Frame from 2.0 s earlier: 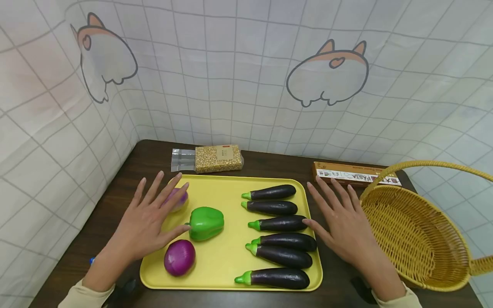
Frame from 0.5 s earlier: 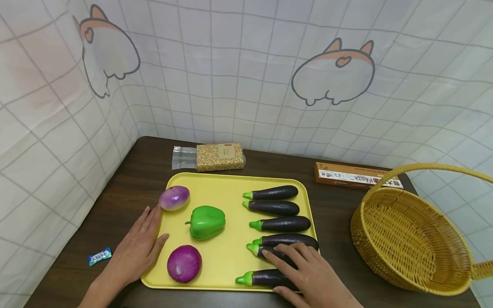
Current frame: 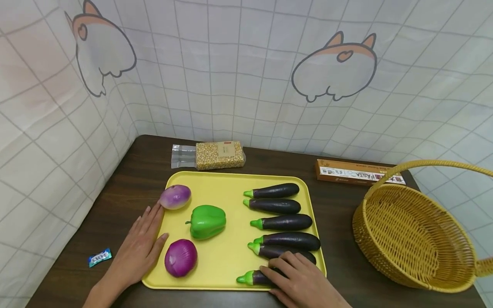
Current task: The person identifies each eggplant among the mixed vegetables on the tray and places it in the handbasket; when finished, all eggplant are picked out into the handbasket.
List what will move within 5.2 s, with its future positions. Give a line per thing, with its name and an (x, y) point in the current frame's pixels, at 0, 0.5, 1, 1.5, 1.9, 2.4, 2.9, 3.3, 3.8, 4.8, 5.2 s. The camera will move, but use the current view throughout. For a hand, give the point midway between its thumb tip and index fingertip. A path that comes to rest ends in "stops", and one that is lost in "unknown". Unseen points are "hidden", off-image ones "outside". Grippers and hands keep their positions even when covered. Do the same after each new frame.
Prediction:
dark purple eggplant with green stem: (275, 278) (275, 277) (281, 268) (310, 242) (347, 222) (384, 211) (411, 210) (405, 209) (404, 211) (402, 216) (404, 218)
right hand: (262, 276) (260, 274) (268, 261) (298, 234) (329, 211) (367, 205) (391, 200) (388, 204) (386, 203) (382, 207) (384, 207)

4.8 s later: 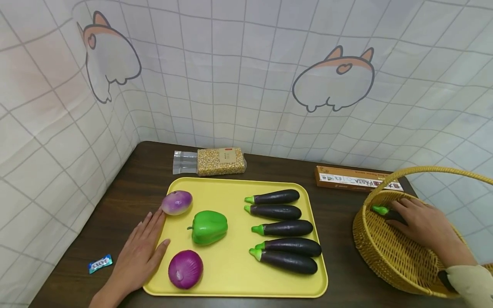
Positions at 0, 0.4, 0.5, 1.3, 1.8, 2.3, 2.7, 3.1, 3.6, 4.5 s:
right hand: (381, 213) (383, 213) (383, 213) (381, 204) (371, 207) (338, 221) (316, 233) (297, 246) (280, 256) (273, 260)

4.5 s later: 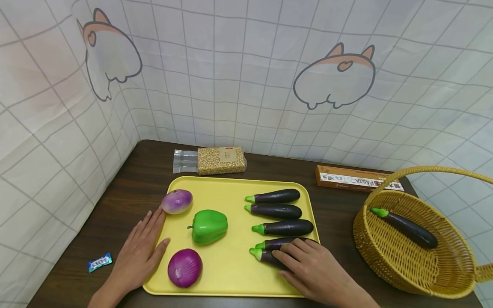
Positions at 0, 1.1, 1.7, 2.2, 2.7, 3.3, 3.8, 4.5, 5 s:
dark purple eggplant with green stem: (284, 262) (280, 272) (291, 264) (313, 248) (337, 239) (372, 224) (399, 225) (409, 216) (398, 224)
right hand: (273, 259) (265, 264) (278, 255) (301, 238) (321, 226) (354, 216) (380, 218) (388, 207) (379, 213)

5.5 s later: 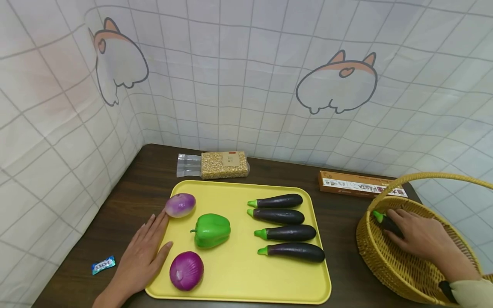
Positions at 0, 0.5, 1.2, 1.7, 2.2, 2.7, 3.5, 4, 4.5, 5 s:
dark purple eggplant with green stem: (293, 251) (293, 251) (293, 251) (293, 251) (293, 251) (293, 251) (292, 254) (290, 265) (291, 263) (302, 252)
right hand: (379, 221) (377, 222) (384, 217) (373, 221) (336, 228) (307, 235) (283, 250) (274, 263) (275, 261) (287, 248)

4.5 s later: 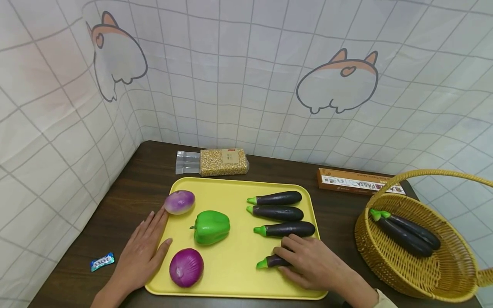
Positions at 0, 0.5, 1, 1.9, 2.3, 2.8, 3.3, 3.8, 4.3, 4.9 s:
dark purple eggplant with green stem: (290, 259) (301, 248) (330, 233) (383, 221) (393, 223) (397, 226) (396, 238) (396, 242) (398, 247) (400, 249)
right hand: (274, 257) (286, 245) (314, 229) (367, 221) (379, 220) (381, 222) (373, 223) (371, 223) (373, 227) (376, 223)

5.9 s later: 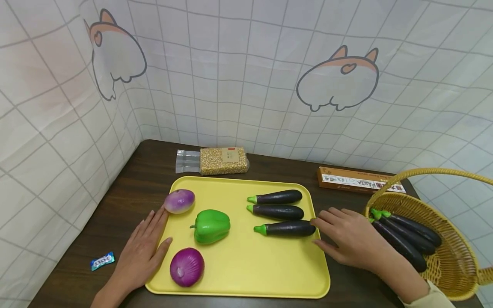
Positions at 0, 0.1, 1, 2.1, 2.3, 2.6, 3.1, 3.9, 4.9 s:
dark purple eggplant with green stem: (287, 228) (287, 228) (287, 233) (317, 231) (324, 228) (346, 219) (371, 225) (399, 234) (397, 240)
right hand: (307, 230) (300, 231) (270, 232) (300, 226) (307, 223) (326, 213) (351, 216) (378, 222) (374, 231)

